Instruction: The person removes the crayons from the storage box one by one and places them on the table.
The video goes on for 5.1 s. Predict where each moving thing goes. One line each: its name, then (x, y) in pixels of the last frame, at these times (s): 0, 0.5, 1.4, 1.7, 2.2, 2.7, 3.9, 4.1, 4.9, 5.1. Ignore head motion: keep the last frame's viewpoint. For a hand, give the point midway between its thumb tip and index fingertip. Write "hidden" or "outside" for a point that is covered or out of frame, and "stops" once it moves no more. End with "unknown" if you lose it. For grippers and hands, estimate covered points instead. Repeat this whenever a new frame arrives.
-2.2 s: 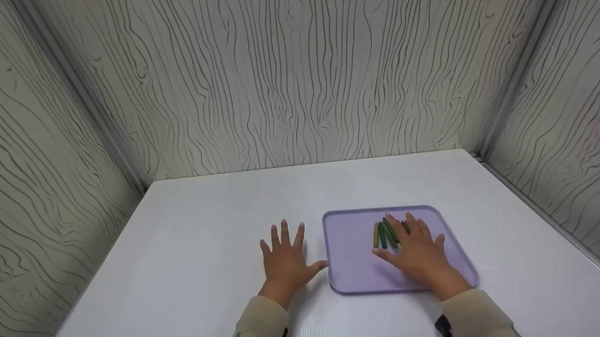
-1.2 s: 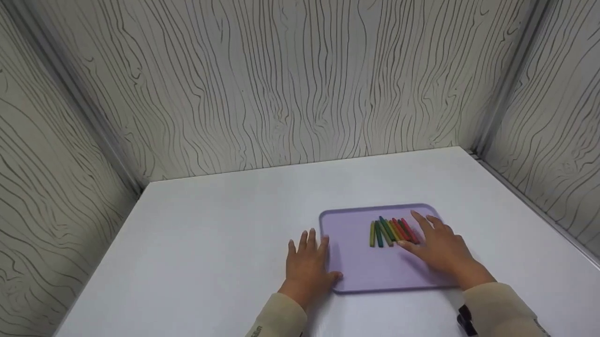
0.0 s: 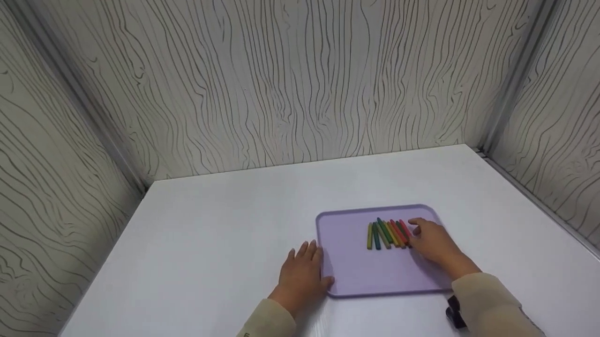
purple plastic tray: (388, 250) (372, 257) (341, 276) (331, 280) (318, 285) stops
red crayon: (407, 231) (391, 236) (363, 253) (357, 257) (359, 254) (384, 257) (388, 274) stops
left hand: (334, 269) (317, 279) (283, 301) (274, 306) (261, 312) (257, 313) unknown
right hand: (417, 238) (403, 245) (375, 265) (369, 268) (372, 265) (397, 265) (402, 282) (402, 283) (414, 266) (419, 256)

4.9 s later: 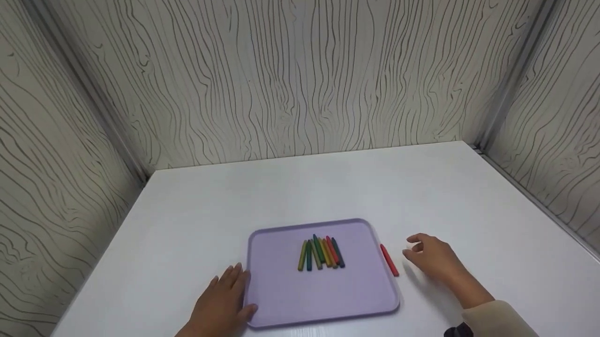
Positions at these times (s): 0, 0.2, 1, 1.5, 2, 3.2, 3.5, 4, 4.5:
right hand: (413, 254) (418, 245) (394, 230) (371, 236) (359, 241) (347, 250) (346, 252) (346, 256) (343, 259)

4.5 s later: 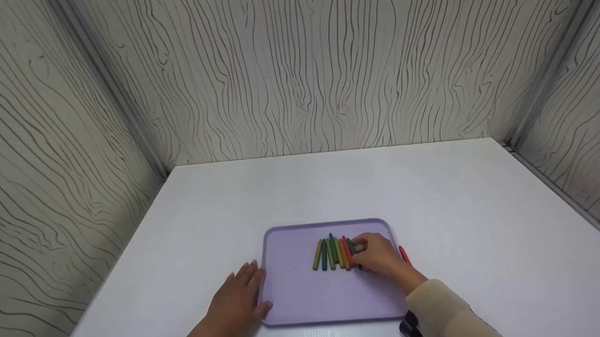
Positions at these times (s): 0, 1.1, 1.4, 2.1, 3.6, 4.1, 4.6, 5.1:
dark green crayon: (354, 253) (399, 245) (412, 251) (418, 264) (418, 269) stops
right hand: (360, 260) (406, 250) (417, 257) (423, 267) (423, 234) (397, 234) (380, 238) (368, 242)

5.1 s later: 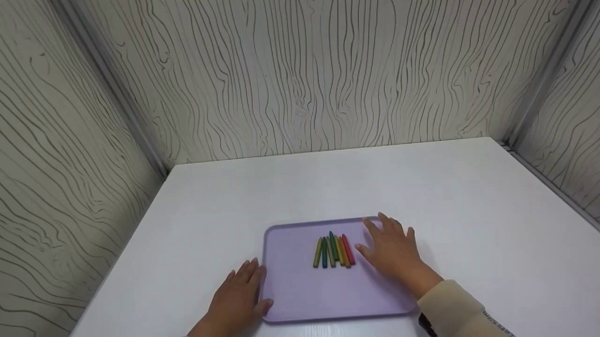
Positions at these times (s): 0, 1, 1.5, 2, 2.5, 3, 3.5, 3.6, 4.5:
red crayon: (349, 249) (349, 249) (348, 248) (349, 249) (354, 251) (360, 243) (378, 240) (382, 240) (418, 248)
right hand: (368, 240) (355, 250) (354, 255) (354, 257) (358, 256) (366, 248) (383, 245) (387, 245) (421, 253)

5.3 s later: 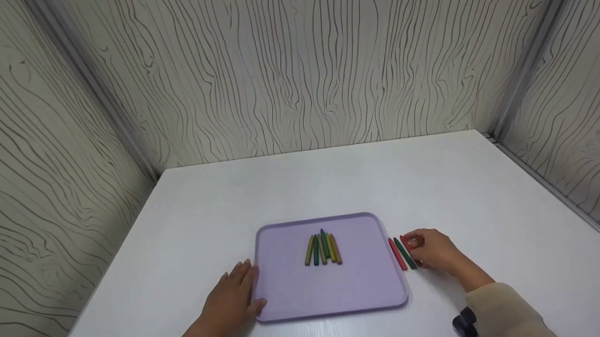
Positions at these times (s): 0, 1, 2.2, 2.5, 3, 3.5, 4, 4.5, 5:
right hand: (416, 255) (425, 245) (392, 225) (377, 228) (361, 232) (350, 239) (344, 246) (342, 251) (341, 254)

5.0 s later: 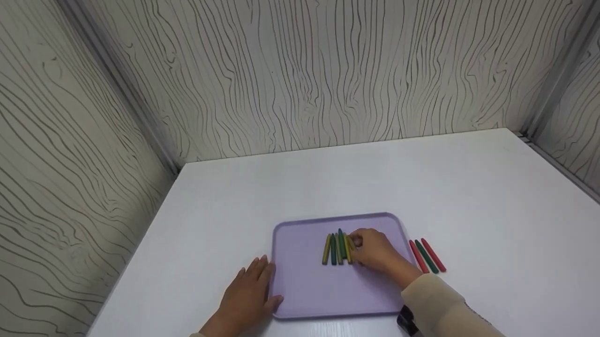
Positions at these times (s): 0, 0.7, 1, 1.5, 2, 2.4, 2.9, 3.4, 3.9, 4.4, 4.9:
brown crayon: (354, 249) (360, 250) (370, 246) (391, 242) (418, 241) (436, 246) (442, 255) (442, 256) stops
right hand: (360, 255) (365, 254) (374, 250) (393, 244) (417, 244) (438, 249) (444, 256) (444, 257) (454, 245) (444, 229) (426, 225)

